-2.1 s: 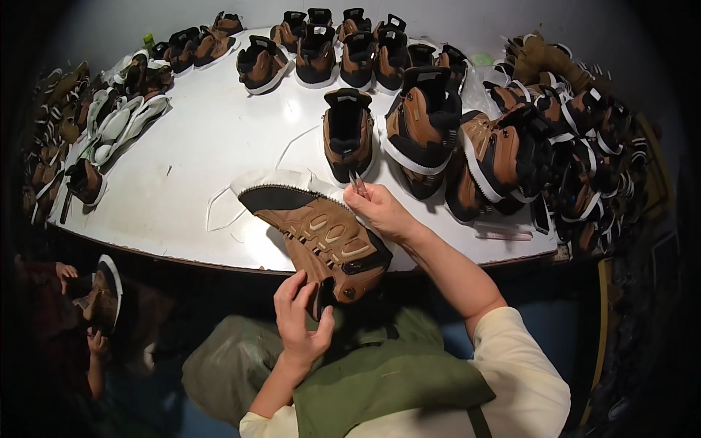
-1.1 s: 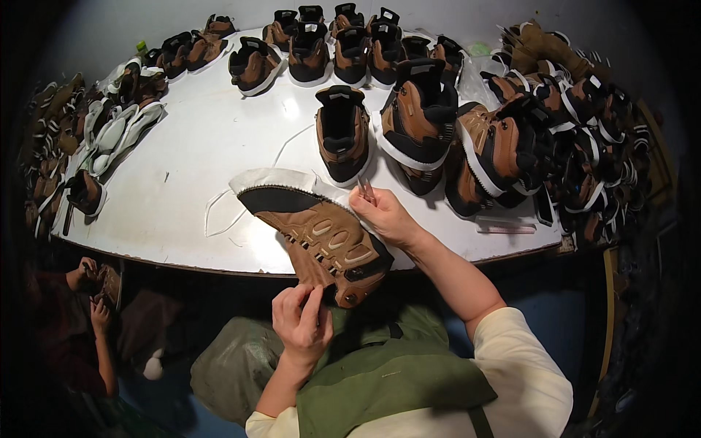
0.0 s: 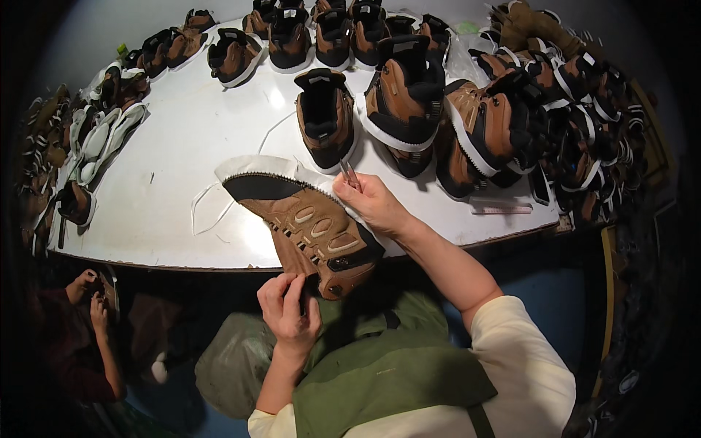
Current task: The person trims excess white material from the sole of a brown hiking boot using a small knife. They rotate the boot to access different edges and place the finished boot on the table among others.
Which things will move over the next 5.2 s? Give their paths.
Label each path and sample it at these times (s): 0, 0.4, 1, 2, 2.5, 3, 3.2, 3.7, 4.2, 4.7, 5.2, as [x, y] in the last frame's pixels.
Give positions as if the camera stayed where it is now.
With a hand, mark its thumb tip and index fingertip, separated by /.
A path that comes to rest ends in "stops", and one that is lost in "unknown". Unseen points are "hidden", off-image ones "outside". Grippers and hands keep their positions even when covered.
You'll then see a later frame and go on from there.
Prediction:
brown hiking boot with white sole: [311, 228] [312, 224] [308, 225] [320, 214] [321, 215] [320, 218] [320, 221] [324, 224] [328, 241] [317, 232] [330, 213]
small pink-handled thread snips: [350, 176] [339, 172] [338, 175] [357, 183] [366, 170] [364, 174] [358, 178] [364, 171] [347, 187] [347, 176] [366, 160]
left hand: [303, 296]/[300, 276] [292, 285]/[286, 266] [290, 286]/[284, 268] [331, 297]/[333, 276] [330, 296]/[330, 274] [320, 280]/[311, 269] [307, 254]/[299, 245] [220, 194]/[217, 172] [311, 191]/[300, 172] [224, 202]/[225, 209] [263, 285]/[259, 294]
right hand: [334, 182]/[329, 196] [324, 177]/[320, 191] [323, 182]/[319, 194] [349, 190]/[359, 188] [347, 175]/[346, 186] [344, 174]/[338, 189] [342, 181]/[338, 192] [346, 177]/[343, 186] [328, 190]/[331, 201] [332, 183]/[332, 194] [349, 168]/[347, 175]

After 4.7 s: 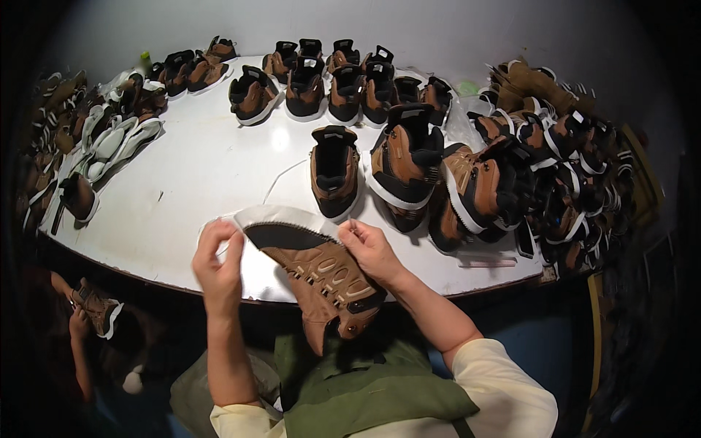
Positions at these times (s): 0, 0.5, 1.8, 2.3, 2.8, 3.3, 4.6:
brown hiking boot with white sole: [320, 274] [332, 257] [338, 265] [335, 263] [332, 261] stops
small pink-handled thread snips: [352, 227] [369, 214] [376, 218] [373, 216] [369, 218] [362, 220] [368, 272]
left hand: [241, 234]/[240, 241] [261, 316]/[256, 324] [272, 213]/[276, 209] [254, 214]/[249, 207] [308, 298]/[298, 285] [302, 311]/[294, 289] [287, 304]/[287, 278]
right hand: [338, 232]/[336, 241] [353, 219]/[350, 225] [359, 221]/[355, 231] [358, 220]/[353, 230] [353, 221]/[348, 231] [345, 222]/[342, 231] [364, 277]/[370, 263]

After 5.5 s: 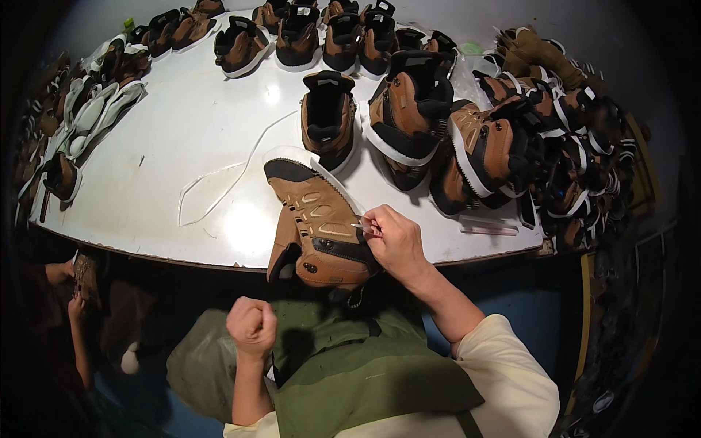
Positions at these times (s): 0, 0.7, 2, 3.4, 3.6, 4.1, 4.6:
small pink-handled thread snips: [368, 227] [370, 228] [377, 243] [382, 226] [384, 225] [380, 227] hidden
left hand: [265, 307]/[263, 319] [314, 305]/[306, 284] [286, 246]/[292, 231] [341, 289]/[333, 272] [349, 296]/[340, 270] [344, 299]/[333, 274] [332, 300]/[325, 282]
right hand: [370, 227]/[369, 221] [362, 231]/[368, 223] [367, 238]/[374, 208] [385, 227]/[382, 217] [389, 229]/[386, 219] [377, 223]/[381, 219] [375, 226]/[378, 221]

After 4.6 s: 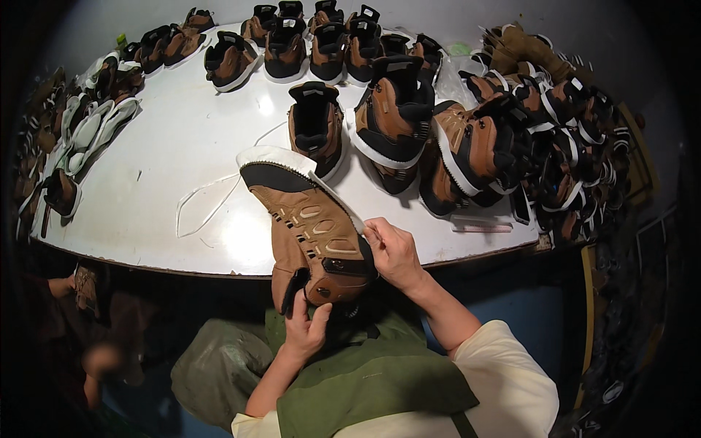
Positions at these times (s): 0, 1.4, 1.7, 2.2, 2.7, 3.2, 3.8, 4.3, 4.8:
brown hiking boot with white sole: [311, 228] [255, 231] [262, 228] [268, 227] [265, 228] [268, 224] [266, 223] [254, 230] [255, 222]
small pink-handled thread snips: hidden [344, 223] [353, 216] [360, 215] [356, 223] [355, 227] [350, 234] [339, 239] [343, 204]
left hand: [326, 304]/[319, 287] [218, 239]/[230, 226] [220, 242]/[234, 229] [253, 262]/[245, 227] [253, 258]/[246, 236] [245, 251]/[245, 232] [236, 244]/[247, 251] [204, 238]/[221, 229] [222, 259]/[226, 236]
right hand: [364, 230]/[367, 225] [310, 243]/[326, 222] [320, 234]/[325, 220] [327, 230]/[328, 225] [323, 242]/[329, 236] [322, 247]/[331, 238] [320, 255]/[334, 245] [313, 251]/[319, 250] [321, 208]/[319, 215]

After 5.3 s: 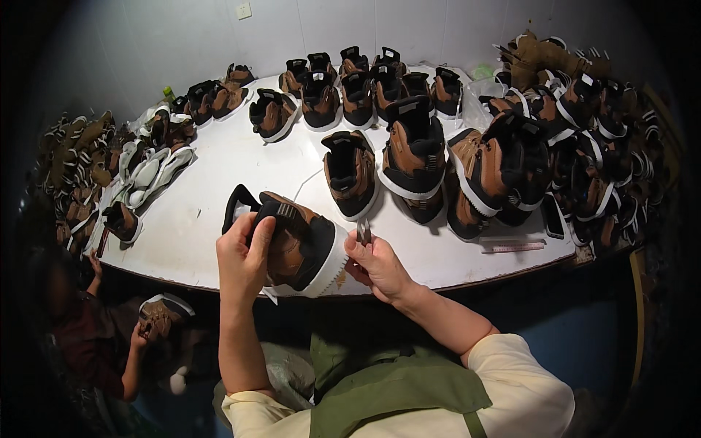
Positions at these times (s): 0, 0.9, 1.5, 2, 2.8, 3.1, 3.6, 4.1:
brown hiking boot with white sole: [290, 243] [309, 257] [311, 259] [316, 259] [317, 262] [316, 263] [316, 263] [309, 272]
small pink-handled thread snips: [363, 234] [377, 264] [380, 278] [381, 299] [381, 301] [381, 299] [391, 291] [402, 281]
left hand: [269, 218]/[268, 224] [314, 210]/[309, 225] [307, 302]/[308, 306] [346, 288]/[340, 278] [339, 350]/[331, 353] [338, 340]/[336, 318] [311, 290]/[319, 290] [290, 299]/[298, 286]
right hand: [347, 237]/[347, 252] [362, 259]/[359, 271] [372, 259]/[376, 277] [375, 275]/[373, 288] [377, 276]/[373, 288] [378, 274]/[374, 288] [379, 278]/[371, 289] [379, 290]/[382, 298]

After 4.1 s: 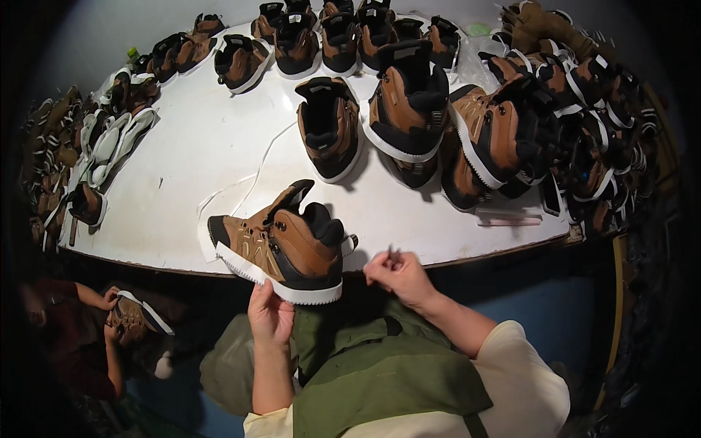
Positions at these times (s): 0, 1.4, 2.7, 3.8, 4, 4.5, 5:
brown hiking boot with white sole: [283, 246] [285, 247] [295, 265] [301, 265] stops
small pink-handled thread snips: [391, 258] [348, 261] [358, 254] [357, 263] [356, 263] [328, 260] [329, 265]
left hand: [262, 280]/[271, 263] [261, 279]/[266, 255] [299, 284]/[296, 275] [303, 259]/[300, 254] [302, 259]/[299, 254] [301, 273]/[297, 265] [305, 279]/[304, 275]
right hand: [365, 269]/[368, 278] [326, 277]/[343, 267] [335, 267]/[325, 254] [337, 272]/[324, 248] [340, 275]/[331, 252] [333, 272]/[328, 246] [341, 274]/[345, 261]

